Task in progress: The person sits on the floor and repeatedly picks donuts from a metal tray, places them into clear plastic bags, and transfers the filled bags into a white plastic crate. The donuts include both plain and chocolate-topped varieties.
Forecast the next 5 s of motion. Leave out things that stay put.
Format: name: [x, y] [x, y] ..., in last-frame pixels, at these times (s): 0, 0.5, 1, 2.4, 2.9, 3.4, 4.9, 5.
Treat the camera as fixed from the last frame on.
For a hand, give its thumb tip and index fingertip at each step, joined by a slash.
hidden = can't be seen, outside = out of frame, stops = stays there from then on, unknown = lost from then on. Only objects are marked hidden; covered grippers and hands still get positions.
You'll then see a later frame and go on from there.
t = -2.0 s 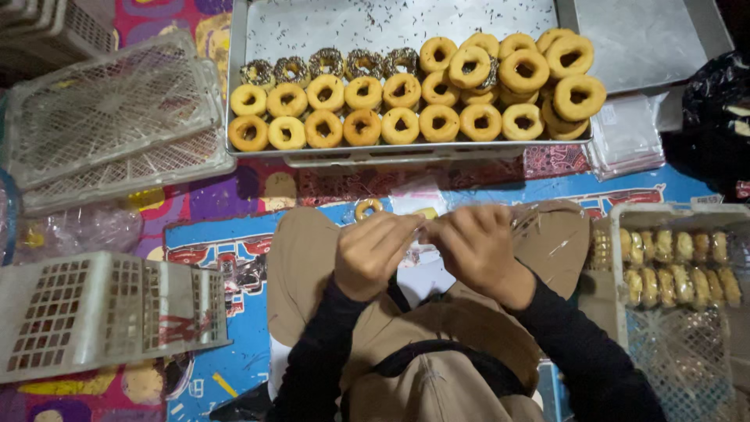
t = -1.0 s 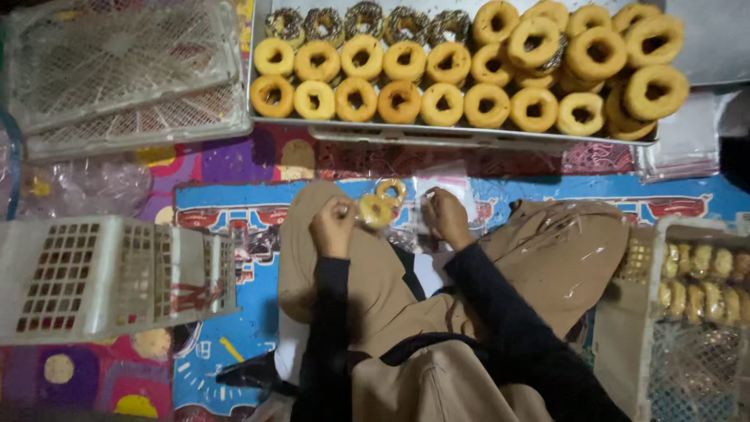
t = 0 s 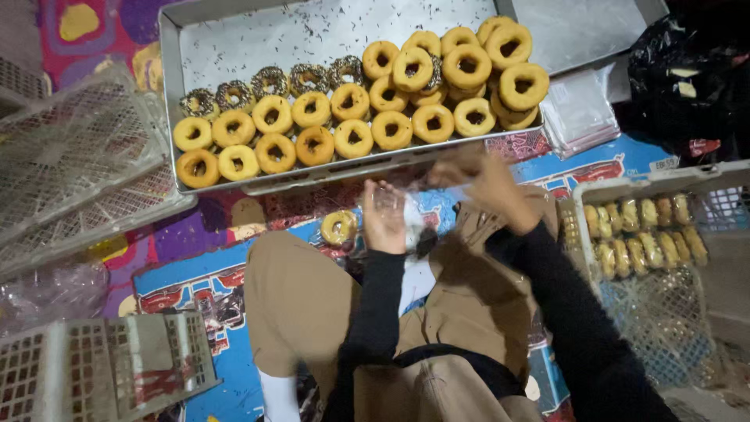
bagged donut: hidden hidden hidden hidden hidden hidden [671, 321] [642, 321]
bagged chocolate donut: [339, 227] [339, 227] [339, 227] [339, 227] [339, 227] [339, 227] [670, 321] [642, 321]
chocolate sprinkle donut: [523, 86] [491, 133] [373, 216] [334, 286] [291, 276] [291, 241] [686, 319] [655, 317]
clear plastic bag: [396, 199] [369, 203] [381, 215] [341, 278] [288, 264] [289, 236] hidden hidden
left hand: [367, 180]/[376, 181] [330, 196]/[349, 188] [346, 220]/[344, 184] [327, 271]/[333, 271] [244, 232]/[251, 236] [251, 235]/[254, 237] [496, 245]/[507, 230] [493, 239]/[506, 229]
right hand: [437, 180]/[441, 165] [485, 143]/[513, 109] [388, 240]/[418, 175] [437, 222]/[420, 196] [312, 222]/[326, 231] [314, 221]/[312, 220] [643, 316]/[693, 318] [623, 318]/[661, 307]

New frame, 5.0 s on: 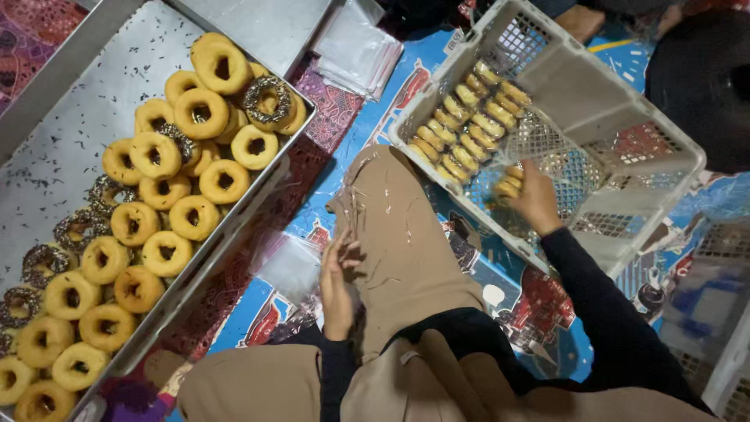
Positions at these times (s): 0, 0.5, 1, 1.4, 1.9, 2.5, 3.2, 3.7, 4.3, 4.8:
bagged donut: [506, 190] [477, 194] [477, 194] [477, 194] [477, 194] [477, 194] [477, 194] [477, 194] [477, 194] hidden
chocolate sprinkle donut: [267, 101] [267, 101] [267, 101] [267, 101] [267, 101] [252, 108] [209, 342] [194, 383] outside outside
clear plastic bag: hidden hidden [284, 272] [263, 284] [260, 260] [217, 305] [214, 340] [248, 389] outside outside
left hand: [330, 261]/[345, 229] [227, 357]/[244, 324] outside/[225, 411] [248, 285]/[223, 295] [286, 277]/[230, 283] [172, 343]/[182, 304] [199, 369]/[154, 354] [243, 391]/[223, 398] outside outside
right hand: [498, 193]/[514, 162] [487, 174]/[498, 146] [283, 267]/[269, 261] [282, 282]/[281, 280] [279, 261]/[254, 228] [253, 147]/[263, 81] [208, 367]/[173, 347] [251, 364]/[233, 372] [252, 375]/[247, 384] [241, 380]/[219, 391]

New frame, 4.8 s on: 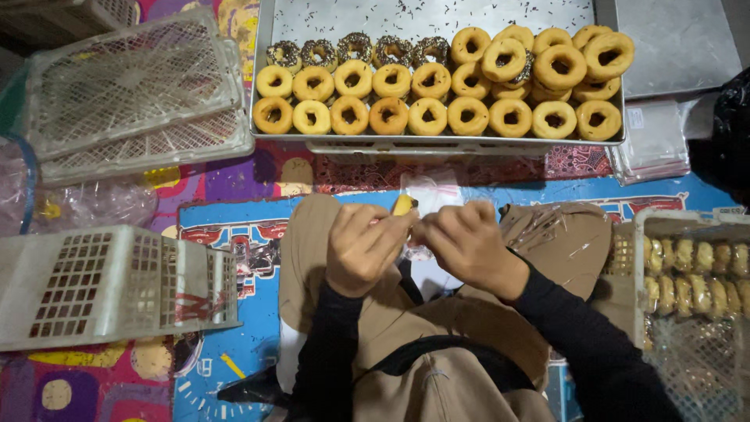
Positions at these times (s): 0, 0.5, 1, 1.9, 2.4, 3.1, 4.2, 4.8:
chocolate sprinkle donut: [404, 207] [376, 224] [365, 227] [384, 198] stops
chocolate sprinkle donut: [504, 60] [504, 60] [504, 60] [504, 60] [512, 50] [383, 177] [405, 222] [379, 228]
clear plastic bag: [411, 225] [376, 210] [363, 231] hidden hidden hidden hidden hidden
clear plastic bag: hidden hidden [430, 208] [431, 192] [374, 190] [390, 176] [407, 224] [380, 213]
left hand: [402, 228]/[407, 211] [366, 180]/[362, 181] [350, 226]/[341, 227] [411, 166]/[428, 166] [342, 179]/[359, 173] [373, 176]/[358, 149] [411, 241]/[413, 223] [352, 178]/[350, 184]
right hand: [433, 230]/[434, 219] [391, 218]/[399, 209] [418, 221]/[427, 207] [437, 231]/[438, 195] [505, 63]/[501, 48] [427, 177]/[436, 132] [472, 214]/[469, 193] [431, 209]/[436, 198]

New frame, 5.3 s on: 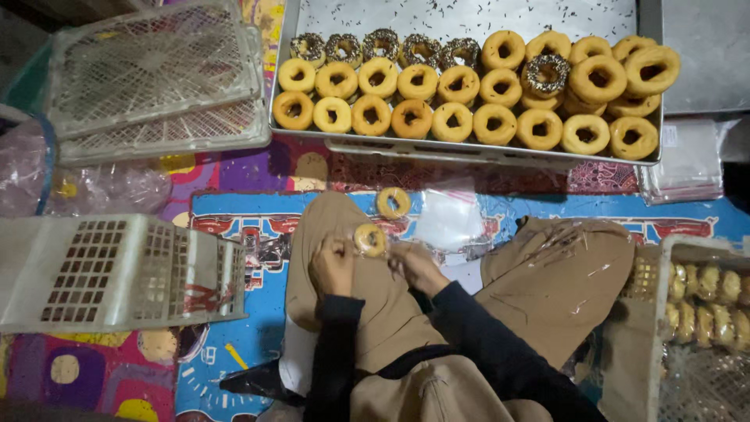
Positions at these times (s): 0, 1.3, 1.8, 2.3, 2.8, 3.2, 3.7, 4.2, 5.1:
chocolate sprinkle donut: [370, 240] [396, 204] stops
chocolate sprinkle donut: [598, 79] [598, 79] [598, 79] [569, 115] [411, 201] [458, 271] [483, 248] [412, 262] [391, 216]
clear plastic bag: hidden [465, 216] [434, 184] [403, 190] [420, 199] [453, 246] [466, 257] [406, 245] [389, 217]
left hand: [350, 234]/[343, 241] [473, 204]/[473, 196] [393, 162]/[398, 154] [364, 177]/[383, 168] [401, 199]/[386, 156] [435, 211]/[442, 190] [461, 260]/[458, 249] [395, 251]/[393, 241] [378, 209]/[365, 206]
right hand: [387, 244]/[387, 248] [480, 227]/[468, 213] [491, 197]/[481, 176] [560, 124]/[616, 74] [444, 226]/[464, 172] [464, 271]/[441, 220] [475, 260]/[476, 248] [525, 218]/[526, 192] [399, 213]/[410, 224]

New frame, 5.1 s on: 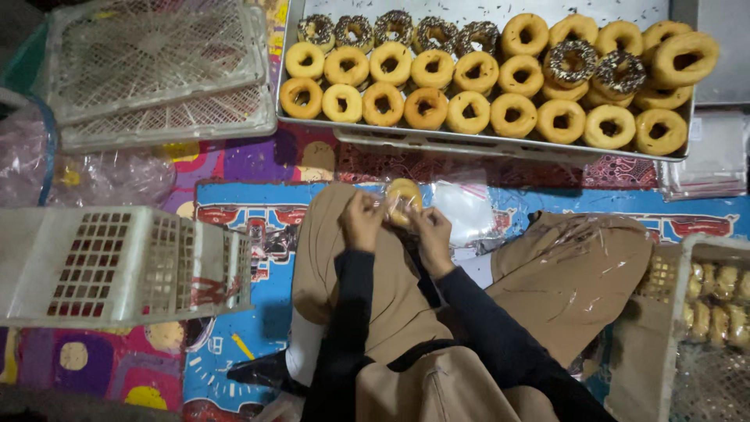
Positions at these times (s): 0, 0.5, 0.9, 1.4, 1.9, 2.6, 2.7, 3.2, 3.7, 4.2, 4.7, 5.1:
chocolate sprinkle donut: hidden hidden [687, 328] [709, 367] stops
chocolate sprinkle donut: [403, 192] [416, 194] outside [703, 376] [724, 368] stops
chocolate sprinkle donut: [401, 211] [425, 186] outside [741, 384] [732, 383] [743, 370] stops
clear plastic bag: hidden hidden hidden hidden hidden hidden hidden hidden [450, 205] [473, 209] [455, 168] [412, 169]
left hand: [387, 202]/[374, 200] [411, 180]/[416, 180] [594, 309]/[606, 278] [526, 241]/[530, 239] [496, 223]/[500, 227] [488, 229]/[492, 231] [486, 228]/[491, 232] [507, 287]/[522, 274] [320, 298]/[296, 280] [487, 208]/[473, 188] [417, 148]/[430, 142] [379, 160]/[396, 150]
right hand: [409, 207]/[420, 218] [425, 187]/[452, 177] [687, 338]/outside [693, 353]/outside [708, 379]/[696, 378] [670, 381]/[659, 376] [710, 405]/[697, 395] [570, 233]/[550, 217] [461, 203]/[464, 194] [485, 228]/[479, 223] [491, 178]/[486, 156] [563, 88]/[618, 16]

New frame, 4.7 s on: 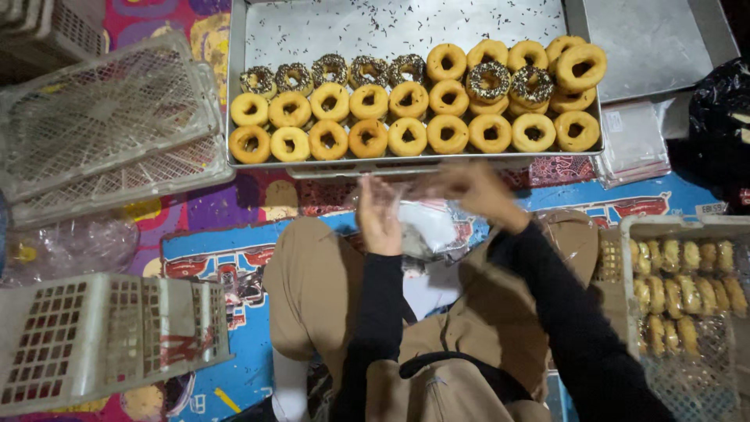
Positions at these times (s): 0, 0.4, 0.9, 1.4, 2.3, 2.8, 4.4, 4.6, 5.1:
chocolate sprinkle donut: [487, 81] [479, 90] [381, 203] [430, 271] [370, 271] [346, 258] [368, 213] stops
chocolate sprinkle donut: [580, 67] [580, 67] [580, 67] [580, 67] [580, 67] [580, 67] [560, 56] [556, 71] [428, 226]
clear plastic bag: [396, 193] [360, 199] [387, 206] [426, 264] [372, 264] [346, 262] hidden hidden hidden
clear plastic bag: hidden hidden hidden hidden hidden hidden [396, 204] [385, 209] [425, 223]
left hand: [360, 180]/[372, 173] [327, 196]/[343, 184] [368, 205]/[356, 176] [416, 232]/[418, 219] [352, 240]/[355, 224] [325, 267]/[320, 274] [374, 184]/[386, 185] [357, 191]/[373, 186] [375, 206]/[395, 177]
right hand: [429, 199]/[422, 178] [474, 112]/[502, 50] [405, 231]/[431, 175] [442, 245]/[432, 204] [459, 226]/[456, 206] [368, 269]/[375, 275] [538, 106]/[530, 73] [558, 73]/[549, 56] [439, 253]/[489, 202]

